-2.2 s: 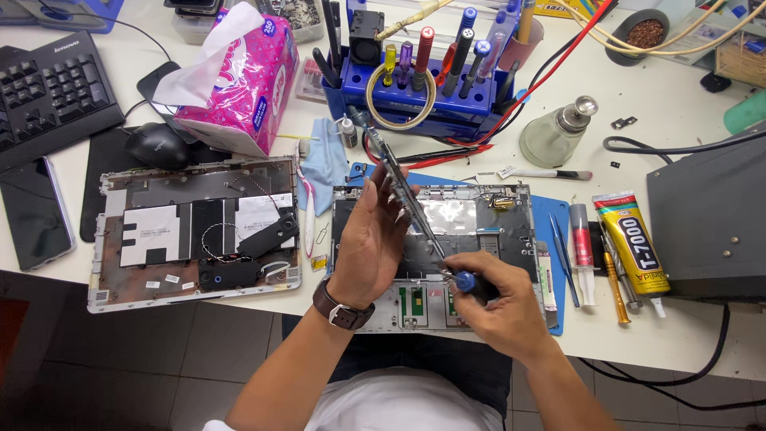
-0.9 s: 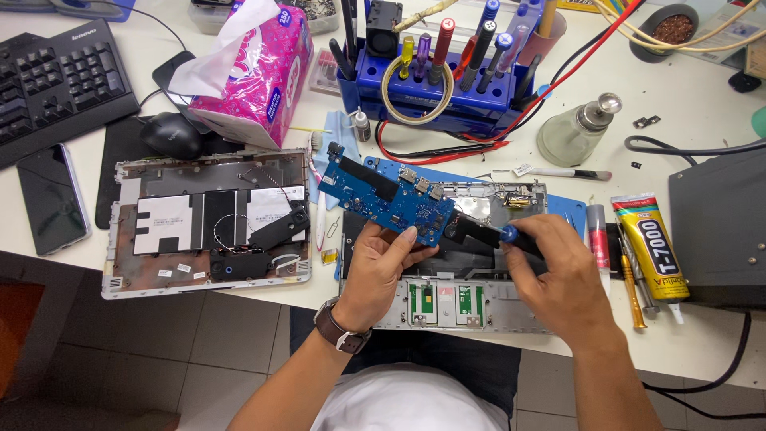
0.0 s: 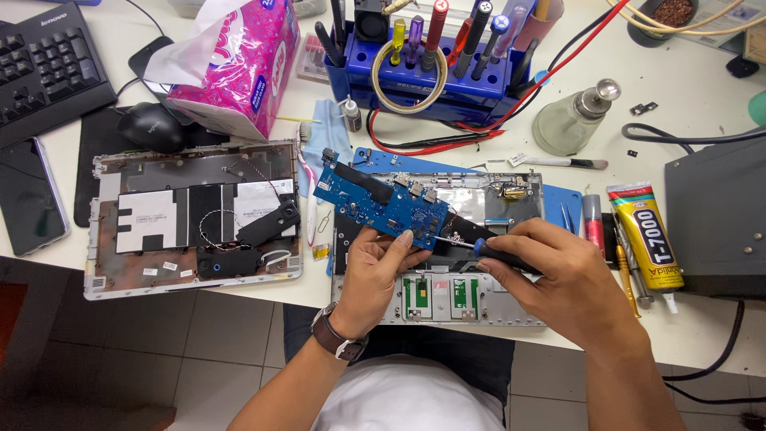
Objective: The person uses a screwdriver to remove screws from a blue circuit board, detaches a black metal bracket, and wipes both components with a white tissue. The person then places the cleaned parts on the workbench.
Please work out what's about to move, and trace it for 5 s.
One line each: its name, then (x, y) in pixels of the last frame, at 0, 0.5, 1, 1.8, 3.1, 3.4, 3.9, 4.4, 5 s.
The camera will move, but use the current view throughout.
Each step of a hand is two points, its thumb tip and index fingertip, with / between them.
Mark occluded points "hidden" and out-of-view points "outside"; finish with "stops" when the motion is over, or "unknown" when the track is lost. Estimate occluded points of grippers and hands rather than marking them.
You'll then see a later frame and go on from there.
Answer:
blue circuit board: (382, 204) (382, 206) (380, 204) (411, 237) (409, 246) (407, 246) (408, 244) (415, 243) (419, 238)
screwdriver with black and blue handle: (493, 251) (486, 249) (465, 221) (495, 226) (507, 251) (505, 249) (502, 246) (499, 245) (511, 245)
left hand: (409, 235)/(412, 227) (412, 238)/(411, 248) (413, 229)/(402, 228) (430, 248)/(425, 269) (387, 270)/(387, 230) (387, 269)/(387, 227) (392, 266)/(390, 224) (403, 263)/(398, 224) (403, 266)/(402, 223)
right hand: (485, 263)/(487, 246) (473, 261)/(483, 239) (466, 241)/(487, 224) (487, 241)/(486, 207) (497, 260)/(497, 231) (490, 260)/(490, 230) (497, 257)/(491, 230) (484, 259)/(481, 217) (494, 254)/(495, 222)

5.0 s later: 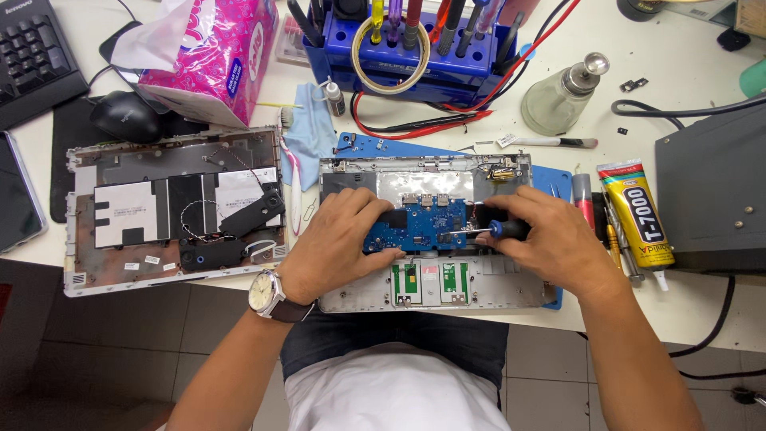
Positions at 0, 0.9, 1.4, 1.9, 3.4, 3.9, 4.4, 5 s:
blue circuit board: (408, 225) (399, 211) (398, 225) (395, 223) (378, 192) (383, 210) (385, 213) (383, 222)
screwdriver with black and blue handle: (502, 229) (528, 208) (516, 216) (515, 214) (519, 203) (491, 220) (485, 219) (456, 196)
left hand: (392, 253)/(390, 210) (380, 241)/(375, 198) (383, 251)/(380, 207) (381, 250)/(378, 205) (390, 200)/(402, 189) (400, 225)/(411, 211) (397, 230)/(406, 211) (399, 235)/(418, 227)
right hand: (485, 239)/(485, 206) (502, 206)/(496, 180) (495, 216)/(486, 195) (492, 214)/(484, 193) (494, 214)/(500, 174) (484, 227)/(479, 208) (483, 225)/(477, 209) (472, 213)/(467, 220)

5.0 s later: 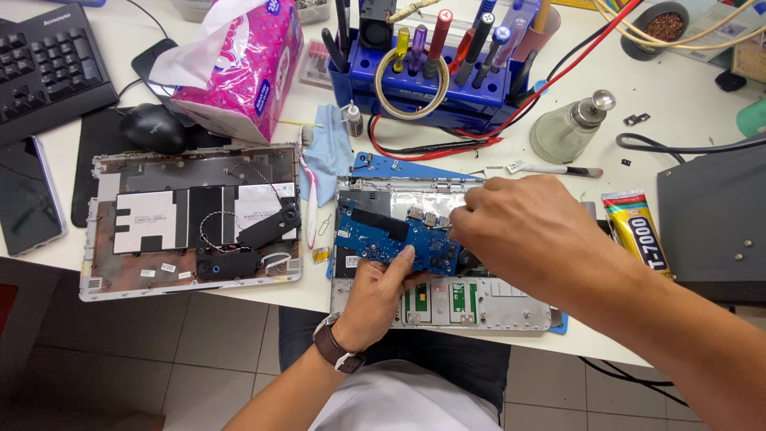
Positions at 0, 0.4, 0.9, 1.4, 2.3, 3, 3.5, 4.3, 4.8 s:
blue circuit board: (396, 237) (389, 239) (401, 230) (402, 233) (406, 235) (403, 237) (411, 238) stops
screwdriver with black and blue handle: (469, 215) (477, 212) (459, 181) (451, 188) (453, 198) (439, 204) (444, 200) stops
left hand: (413, 250)/(429, 244) (401, 244)/(423, 243) (410, 230)/(423, 241) (422, 274)/(424, 274) (425, 229)/(434, 205) (440, 220)/(430, 221) (440, 216)/(443, 218) (441, 214)/(436, 219) (441, 214)/(435, 220)
right hand: (485, 232)/(479, 239) (450, 197)/(453, 198) (447, 181)/(462, 143) (441, 194)/(445, 167) (441, 208)/(445, 172) (429, 215)/(439, 178) (441, 208)/(445, 177) (430, 210)/(440, 170) (433, 210)/(442, 173)

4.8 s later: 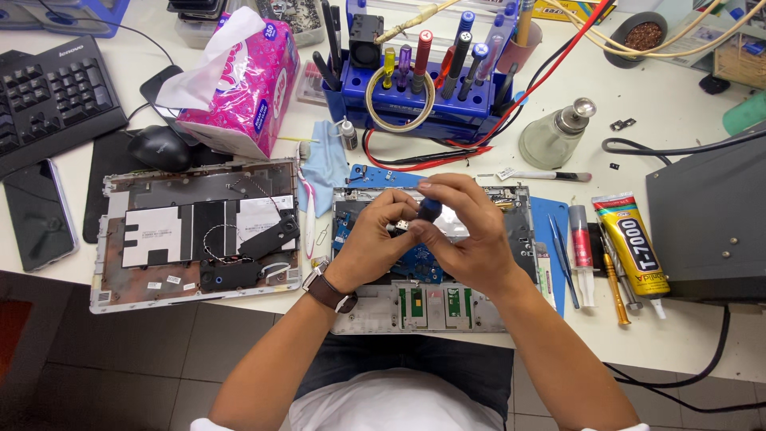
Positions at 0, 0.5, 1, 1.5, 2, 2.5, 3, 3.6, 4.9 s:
blue circuit board: (396, 249) (394, 250) (394, 252) (393, 251) (393, 251) (394, 252) (408, 252) (411, 244) (389, 256)
screwdriver with black and blue handle: (429, 211) (428, 208) (426, 215) (425, 217) (426, 216) (445, 208) (490, 209) (629, 236) (435, 217)
left hand: (427, 222)/(422, 228) (427, 228)/(423, 233) (419, 225)/(416, 235) (412, 255)/(420, 221) (413, 262)/(404, 237) (415, 262)/(406, 233) (424, 243)/(422, 246) (551, 208)/(544, 207) (377, 270)/(364, 223)
right hand: (416, 218)/(422, 184) (417, 218)/(424, 174) (405, 228)/(414, 189) (416, 226)/(411, 189) (414, 227)/(419, 179) (430, 219)/(438, 174) (477, 212)/(503, 171) (624, 233)/(657, 253) (419, 231)/(436, 193)

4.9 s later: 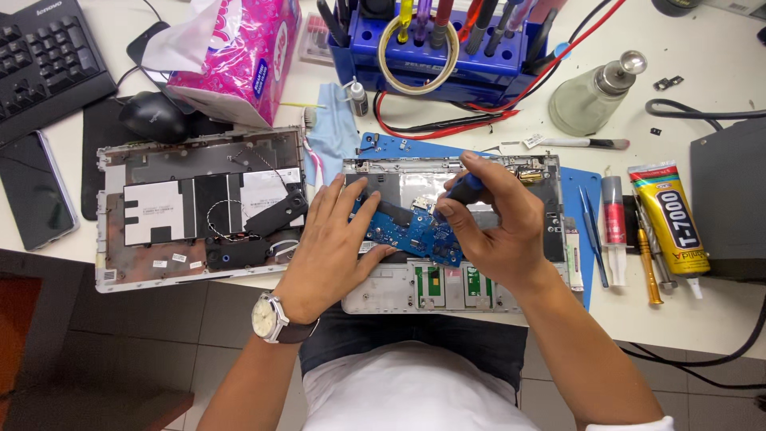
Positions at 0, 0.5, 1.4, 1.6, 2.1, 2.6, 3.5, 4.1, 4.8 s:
blue circuit board: (407, 232) (378, 228) (377, 227) (376, 228) (383, 236) (387, 236) (391, 236) (391, 234) (397, 225)
screwdriver with black and blue handle: (462, 192) (406, 194) (401, 195) (395, 199) (367, 203) (368, 211) (365, 207) (367, 206) (375, 221)
left hand: (393, 247)/(379, 196) (380, 244)/(363, 186) (378, 243)/(362, 183) (378, 245)/(363, 185) (379, 247)/(353, 177) (379, 248)/(355, 178) (379, 245)/(363, 184) (379, 246)/(365, 189) (385, 238)/(380, 223)
right hand: (443, 207)/(464, 165) (398, 204)/(404, 159) (395, 203)/(400, 163) (387, 204)/(390, 165) (355, 217)/(343, 186) (359, 218)/(330, 214) (356, 223)/(328, 199) (356, 219)/(320, 196) (369, 228)/(333, 229)

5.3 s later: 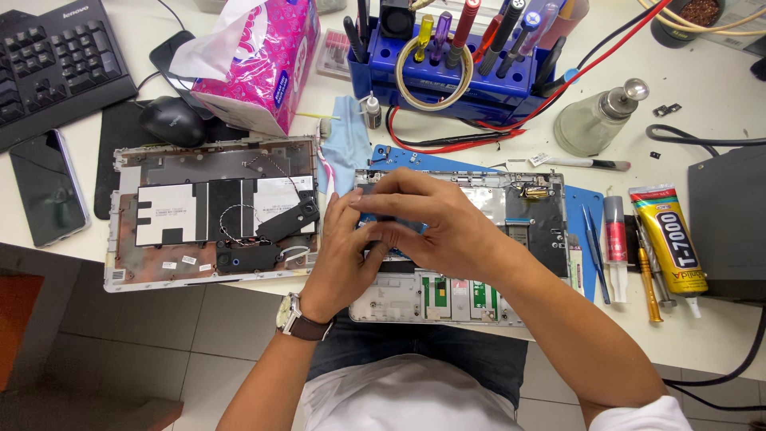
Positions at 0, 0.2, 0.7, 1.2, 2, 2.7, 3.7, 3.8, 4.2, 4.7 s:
screwdriver with black and blue handle: (383, 220) (375, 222) (380, 220) (382, 225) (383, 211) (388, 221) (382, 221) (383, 216) (382, 214) (399, 206)
right hand: (371, 231)/(353, 208) (376, 233)/(346, 202) (371, 230)/(349, 203) (364, 236)/(341, 196) (371, 229)/(350, 171) (367, 228)/(354, 193) (373, 236)/(350, 199) (378, 228)/(351, 194) (377, 227)/(352, 186) (394, 217)/(374, 179)

